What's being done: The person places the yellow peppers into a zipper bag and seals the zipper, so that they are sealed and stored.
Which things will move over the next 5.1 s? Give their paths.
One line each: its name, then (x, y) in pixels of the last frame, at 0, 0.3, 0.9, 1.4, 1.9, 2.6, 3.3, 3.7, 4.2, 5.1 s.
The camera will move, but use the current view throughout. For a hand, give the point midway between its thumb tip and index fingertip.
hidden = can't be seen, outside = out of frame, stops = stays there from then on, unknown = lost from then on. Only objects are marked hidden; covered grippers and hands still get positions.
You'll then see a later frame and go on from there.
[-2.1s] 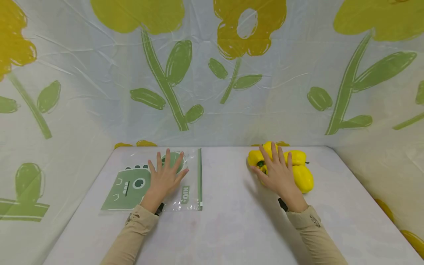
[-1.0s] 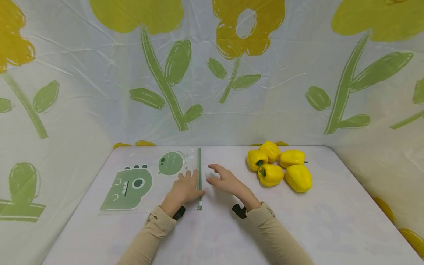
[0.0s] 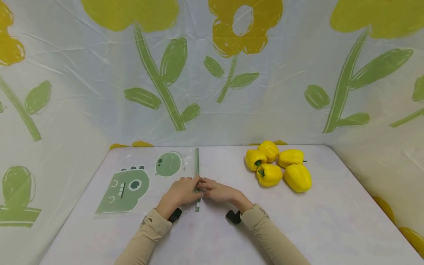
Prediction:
clear zipper bag with green dinosaur: (149, 180) (150, 179) (158, 178) (160, 178) (158, 177) stops
yellow bell pepper: (269, 175) (269, 175) (269, 175) (269, 175) (269, 175) (269, 175) (268, 176) (264, 166) (258, 149) (221, 150)
right hand: (201, 191) (201, 184) (200, 180) (204, 175) (211, 168) (268, 171) (266, 175) (264, 164) (260, 145) (224, 150)

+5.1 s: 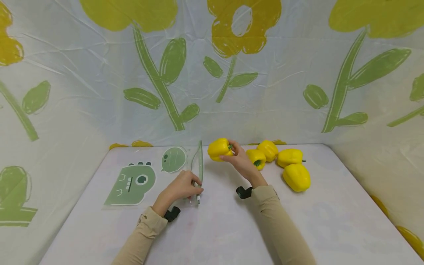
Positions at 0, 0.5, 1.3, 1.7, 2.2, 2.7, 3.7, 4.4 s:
yellow bell pepper: (220, 149) (203, 161) (197, 161) (191, 162) (169, 161) stops
yellow bell pepper: (257, 159) (257, 159) (257, 159) (257, 159) (257, 159) (254, 160) (250, 160) (211, 162)
right hand: (223, 150) (205, 161) (204, 163) (198, 163) (217, 151) (262, 157) (254, 160) (215, 162)

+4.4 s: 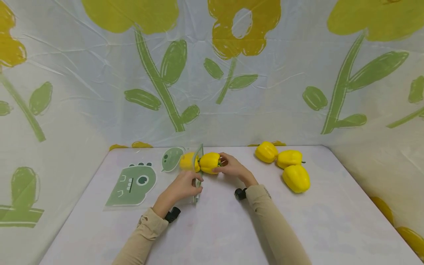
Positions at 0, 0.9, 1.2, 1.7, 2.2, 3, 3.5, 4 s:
yellow bell pepper: (211, 163) (199, 160) (194, 160) (187, 160) (188, 160) (189, 160) (187, 159) (185, 160)
right hand: (215, 163) (202, 161) (198, 161) (195, 161) (196, 162) (196, 162) (197, 159) (252, 138)

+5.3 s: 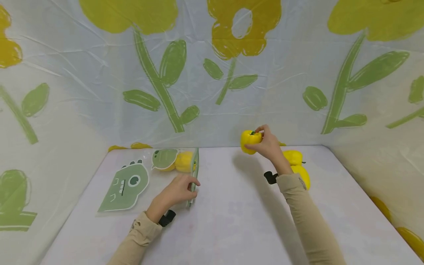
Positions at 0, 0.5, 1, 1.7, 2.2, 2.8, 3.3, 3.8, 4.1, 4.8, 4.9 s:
yellow bell pepper: (250, 141) (223, 142) (203, 167) (198, 177) (188, 174) (182, 173) (174, 175) stops
yellow bell pepper: (301, 177) (301, 177) (301, 177) (301, 177) (301, 177) (301, 177) (301, 177) (301, 177) (294, 180) (283, 164) (277, 156)
right hand: (252, 138) (224, 141) (206, 167) (202, 175) (196, 174) (197, 177) (205, 173) (285, 149) (297, 175) (285, 159) (278, 151)

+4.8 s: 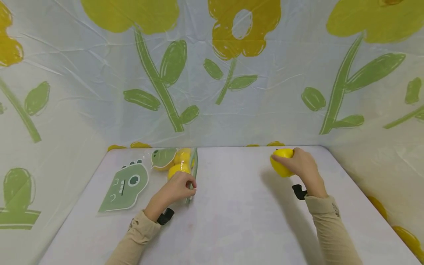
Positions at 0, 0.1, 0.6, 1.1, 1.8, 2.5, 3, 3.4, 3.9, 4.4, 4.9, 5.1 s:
yellow bell pepper: (283, 163) (276, 156) (234, 142) (205, 166) (191, 172) (188, 173) (186, 171) (184, 171) (180, 170) stops
right hand: (283, 159) (277, 150) (238, 139) (211, 167) (197, 177) (197, 171) (200, 172) (198, 173) (216, 159) (291, 137) (292, 160) (291, 160)

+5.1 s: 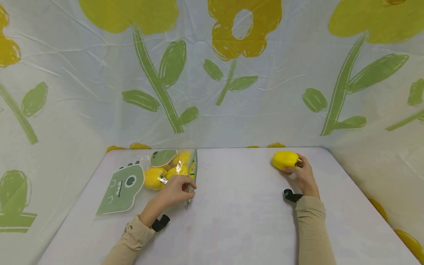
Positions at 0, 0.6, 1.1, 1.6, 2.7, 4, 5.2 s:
yellow bell pepper: (285, 160) (268, 148) (222, 152) (203, 169) (189, 171) (176, 173) (176, 173)
left hand: (195, 193) (195, 193) (195, 193) (195, 194) (196, 193) (193, 192) (186, 198)
right hand: (291, 162) (274, 148) (226, 147) (204, 162) (201, 171) (200, 188) (192, 197)

